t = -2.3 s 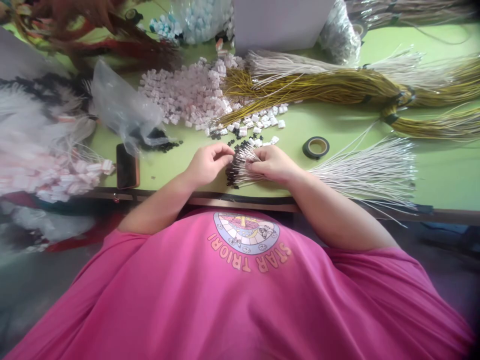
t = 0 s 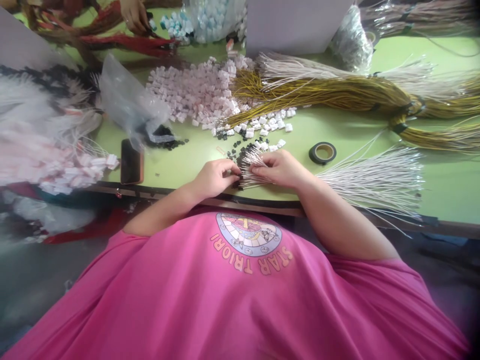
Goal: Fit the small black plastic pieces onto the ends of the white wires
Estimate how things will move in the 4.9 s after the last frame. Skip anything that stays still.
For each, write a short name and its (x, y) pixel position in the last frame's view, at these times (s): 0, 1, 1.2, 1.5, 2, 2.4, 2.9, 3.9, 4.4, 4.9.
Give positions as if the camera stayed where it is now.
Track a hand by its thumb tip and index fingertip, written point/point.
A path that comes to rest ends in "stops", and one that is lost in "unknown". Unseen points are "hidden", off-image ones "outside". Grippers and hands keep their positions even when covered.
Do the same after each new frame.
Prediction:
left hand: (238, 177)/(240, 175) (232, 152)/(230, 156) (241, 166)/(239, 164) (245, 170)/(249, 164) (250, 169)/(248, 165) (249, 171)/(248, 166) (249, 173)/(248, 170) (231, 160)/(231, 159) (246, 164)/(244, 160) (247, 166)/(246, 160)
right hand: (253, 171)/(256, 176) (254, 168)/(260, 172) (256, 170)/(261, 173) (254, 171)/(257, 172) (255, 170)/(261, 173) (255, 168)/(264, 173) (252, 170)/(260, 174) (254, 166)/(266, 172) stops

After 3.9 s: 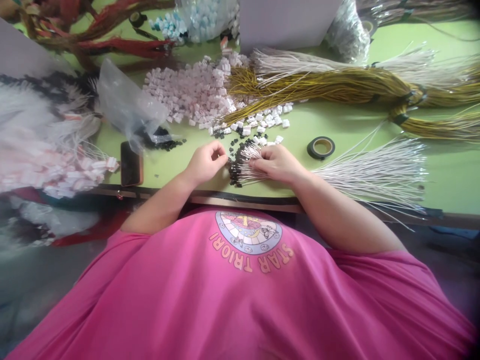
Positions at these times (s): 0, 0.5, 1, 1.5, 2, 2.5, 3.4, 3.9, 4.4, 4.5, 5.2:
left hand: (229, 159)/(228, 158) (243, 161)/(242, 158) (245, 164)/(243, 158) (245, 161)/(245, 162) (246, 165)/(244, 159) (246, 166)/(248, 162) (215, 163)/(217, 158) (234, 163)/(236, 156) (242, 165)/(241, 158) (242, 164)/(241, 158) (245, 167)/(245, 163)

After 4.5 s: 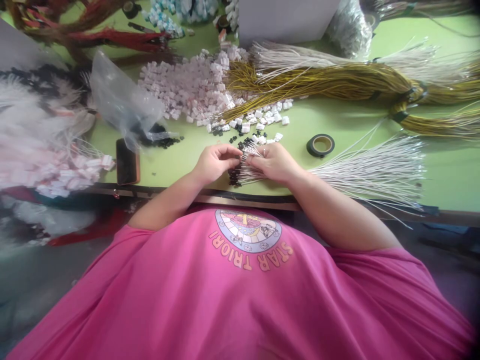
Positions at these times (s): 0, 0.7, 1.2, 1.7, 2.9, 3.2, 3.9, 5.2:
left hand: (241, 163)/(240, 156) (244, 165)/(244, 161) (216, 155)/(220, 151) (228, 163)/(230, 161) (242, 157)/(242, 154) (239, 156)/(240, 152) (240, 158)/(240, 154) (242, 160)/(243, 156)

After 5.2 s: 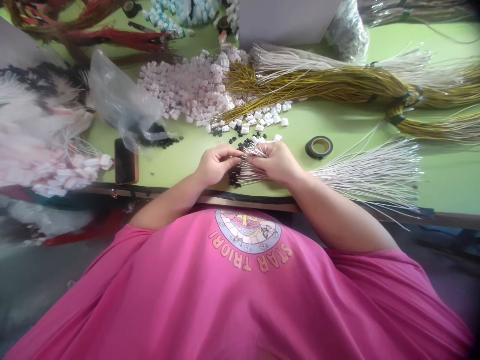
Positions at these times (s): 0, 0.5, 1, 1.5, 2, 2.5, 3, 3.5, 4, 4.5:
clear plastic bag of black pieces: (122, 100) (122, 100) (122, 100) (122, 99) (147, 102) (151, 103) (147, 103) stops
pile of small black plastic pieces: (158, 136) (158, 136) (158, 136) (160, 141) (187, 150) (198, 152) (196, 153) stops
left hand: (242, 161)/(243, 157) (242, 162)/(244, 160) (164, 151)/(165, 147) (165, 124)/(151, 119) (190, 138)/(177, 123) (199, 146)/(198, 134) (211, 154)/(214, 153) (232, 162)/(236, 157) (242, 164)/(242, 158) (244, 166)/(245, 164)

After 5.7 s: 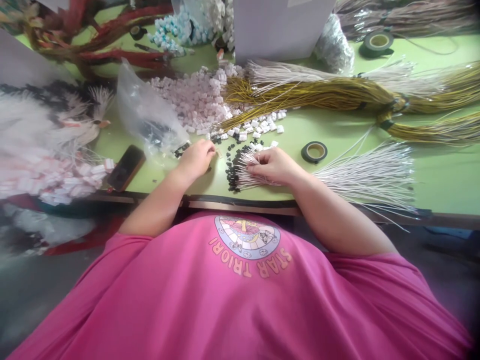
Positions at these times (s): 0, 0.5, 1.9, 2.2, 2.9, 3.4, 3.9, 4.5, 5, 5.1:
left hand: (214, 152)/(216, 153) (243, 166)/(241, 166) (239, 170)/(242, 166) (210, 151)/(214, 150) (239, 168)/(239, 163) (241, 171)/(241, 165) (236, 172)/(238, 168) (208, 145)/(208, 146) (238, 166)/(241, 166) (240, 163)/(241, 164)

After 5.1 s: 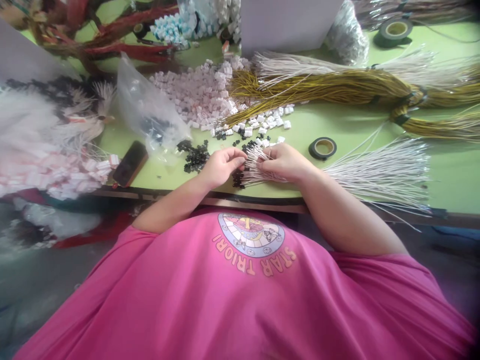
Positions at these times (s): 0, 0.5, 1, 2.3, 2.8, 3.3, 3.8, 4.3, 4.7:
clear plastic bag of black pieces: (150, 110) (150, 110) (150, 110) hidden (174, 114) stops
left hand: (245, 159)/(246, 160) (251, 168)/(249, 162) (252, 169)/(253, 163) unknown

